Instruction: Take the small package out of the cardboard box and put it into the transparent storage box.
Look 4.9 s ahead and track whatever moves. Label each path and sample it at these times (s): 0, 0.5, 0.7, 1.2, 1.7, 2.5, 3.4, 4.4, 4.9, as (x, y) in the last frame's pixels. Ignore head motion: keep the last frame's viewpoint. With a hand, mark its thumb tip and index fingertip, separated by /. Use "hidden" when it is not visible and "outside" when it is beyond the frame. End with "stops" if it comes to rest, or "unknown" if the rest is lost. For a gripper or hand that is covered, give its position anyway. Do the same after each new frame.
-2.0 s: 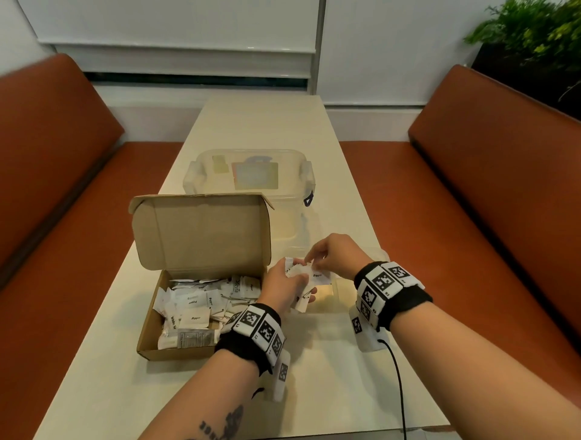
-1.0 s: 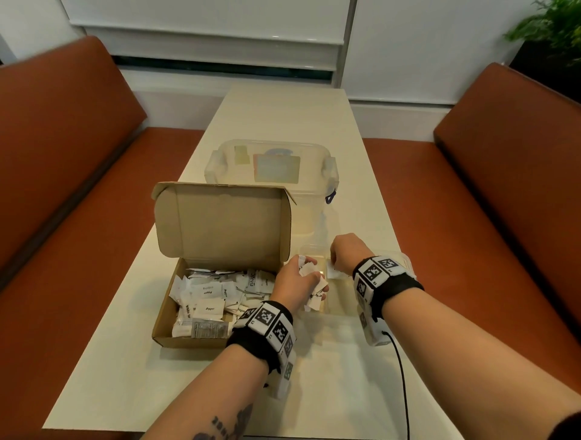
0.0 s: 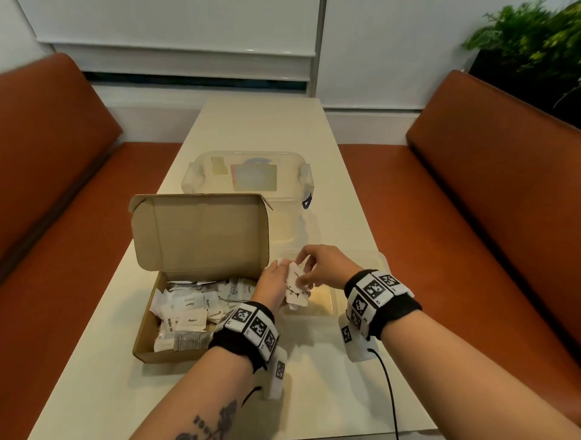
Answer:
left hand: (286, 261)/(300, 265) (298, 270)/(297, 263) (296, 271)/(294, 264) (302, 277)/(300, 270) (306, 283)/(301, 269) (297, 282)/(291, 273) stops
right hand: (298, 282)/(297, 266) (304, 271)/(308, 267) (305, 264)/(312, 268) (318, 260)/(318, 261) (317, 275)/(314, 261) (326, 269)/(323, 270) (302, 263)/(304, 270) (320, 273)/(324, 270) (325, 264)/(323, 260)

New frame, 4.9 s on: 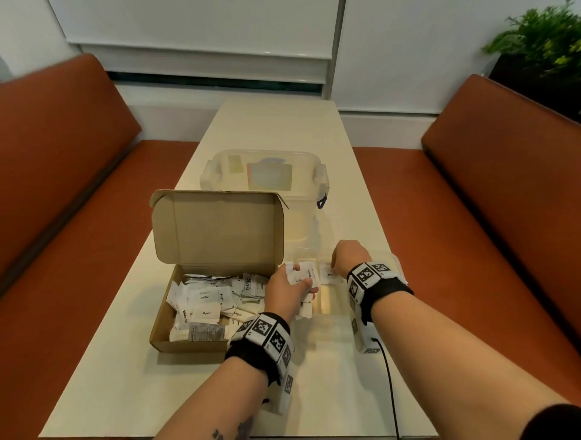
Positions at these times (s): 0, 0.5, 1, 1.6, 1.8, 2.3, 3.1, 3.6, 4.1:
left hand: (309, 278)/(303, 268) (309, 278)/(303, 268) (308, 278)/(303, 268) (313, 279)/(306, 273) (311, 281)/(305, 272) (310, 282)/(303, 275) (311, 281)/(305, 273) (312, 282)/(306, 275) (322, 287)/(312, 279)
right hand: (338, 264)/(336, 260) (337, 261)/(334, 262) (317, 255)/(321, 258) (320, 271)/(326, 265) (318, 278)/(320, 269) (339, 266)/(339, 264) (338, 268)/(339, 273) (338, 269)/(337, 270) (314, 278)/(317, 277)

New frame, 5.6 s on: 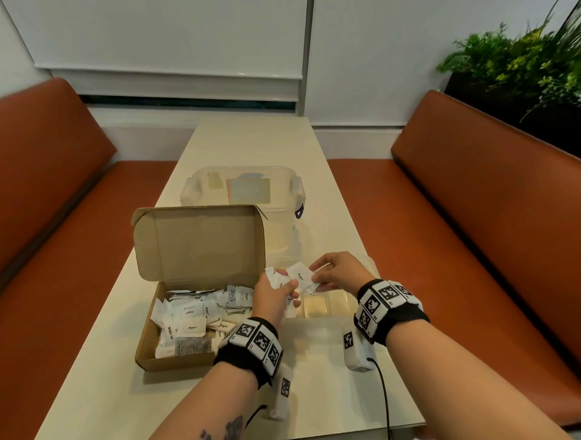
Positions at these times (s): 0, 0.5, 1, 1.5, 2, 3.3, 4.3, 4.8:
bunch of small white packets: (286, 282) (283, 281) (282, 282) (283, 283) (282, 284) (279, 287) (279, 288) (294, 293)
left hand: (294, 284)/(287, 275) (287, 285)/(281, 277) (286, 286)/(280, 278) (287, 286)/(281, 277) (288, 286)/(282, 278) (289, 286)/(282, 278) (290, 287)/(283, 278) (282, 265)/(287, 274)
right hand: (314, 281)/(311, 272) (323, 279)/(321, 274) (315, 274)/(314, 273) (319, 273)/(317, 274) (318, 275)/(315, 276) (313, 269)/(309, 272) (309, 282)/(310, 281) (294, 286)/(298, 279)

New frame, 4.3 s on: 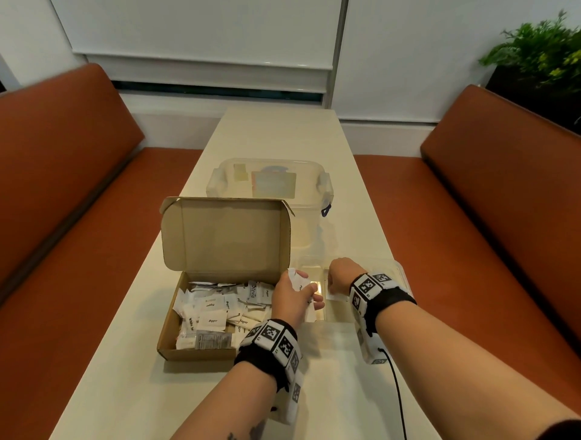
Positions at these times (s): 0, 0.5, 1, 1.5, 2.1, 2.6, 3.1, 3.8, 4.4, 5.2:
bunch of small white packets: (302, 288) (317, 294) (329, 295) (310, 287) (311, 272) (318, 273) (301, 276) (302, 277) stops
small white packet: hidden hidden hidden (338, 280) (343, 266) (340, 279) (336, 281) (332, 284) (333, 286) (337, 292)
left hand: (313, 288)/(307, 278) (307, 265)/(311, 274) (338, 318)/(348, 288) (310, 286)/(315, 271) (320, 276)/(317, 269) (328, 278)/(321, 265) (312, 281)/(305, 275) (314, 281)/(307, 274) (313, 281)/(305, 272) (318, 283)/(309, 270)
right hand: (332, 283)/(333, 282) (319, 287)/(323, 281) (333, 291)/(344, 287) (338, 277)/(345, 272) (348, 262)/(346, 261) (337, 280)/(340, 270) (343, 279)/(343, 276) (342, 273)/(341, 275) (347, 280)/(345, 279) (324, 260)/(329, 271)

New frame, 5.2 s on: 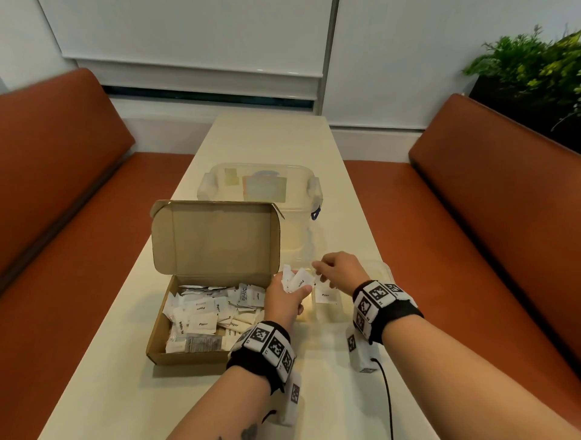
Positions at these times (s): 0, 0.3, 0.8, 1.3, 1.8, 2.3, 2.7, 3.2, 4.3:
left hand: (308, 285)/(299, 272) (310, 281)/(307, 274) (312, 277)/(309, 271) (299, 277)/(295, 269) (297, 283)/(295, 274) (298, 283)/(296, 274) (298, 283)/(296, 275) (296, 283)/(295, 275) (313, 279)/(307, 269)
right hand: (314, 263)/(318, 273) (312, 277)/(318, 275) (320, 284)/(324, 275) (316, 283)/(322, 277) (326, 277)/(324, 277) (324, 277)/(323, 276) (324, 279)/(324, 282) (326, 284)/(322, 282) (315, 275)/(315, 268)

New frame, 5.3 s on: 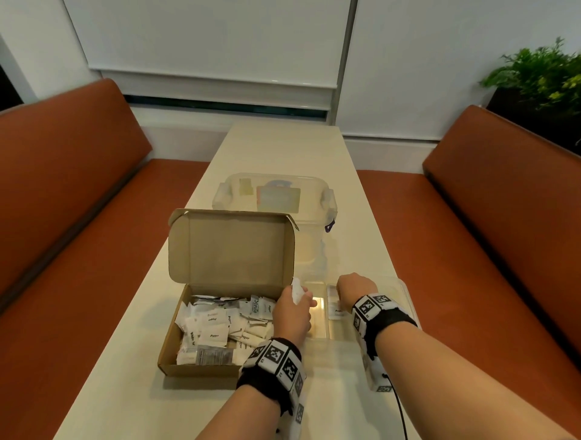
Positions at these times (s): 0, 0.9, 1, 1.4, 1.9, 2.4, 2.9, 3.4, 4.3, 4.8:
bunch of small white packets: (297, 290) (315, 301) (317, 299) (324, 302) (312, 286) (323, 290) (310, 287) stops
small white packet: hidden hidden hidden hidden (341, 292) (342, 289) (363, 296) (359, 297) hidden hidden
left hand: (307, 290)/(309, 290) (312, 288)/(325, 295) (316, 286)/(328, 291) (329, 286)/(332, 292) (329, 285)/(328, 290) (342, 297)/(336, 301) (318, 286)/(327, 295) (317, 286)/(326, 296) (321, 293)/(323, 288) (315, 283)/(315, 286)
right hand: (349, 292)/(346, 295) (323, 273)/(322, 278) (323, 278)/(322, 282) (330, 288)/(333, 293) (343, 279)/(342, 282) (350, 289)/(352, 284) (372, 287)/(371, 284) (368, 289)/(364, 288) (319, 292)/(322, 283) (324, 300)/(332, 288)

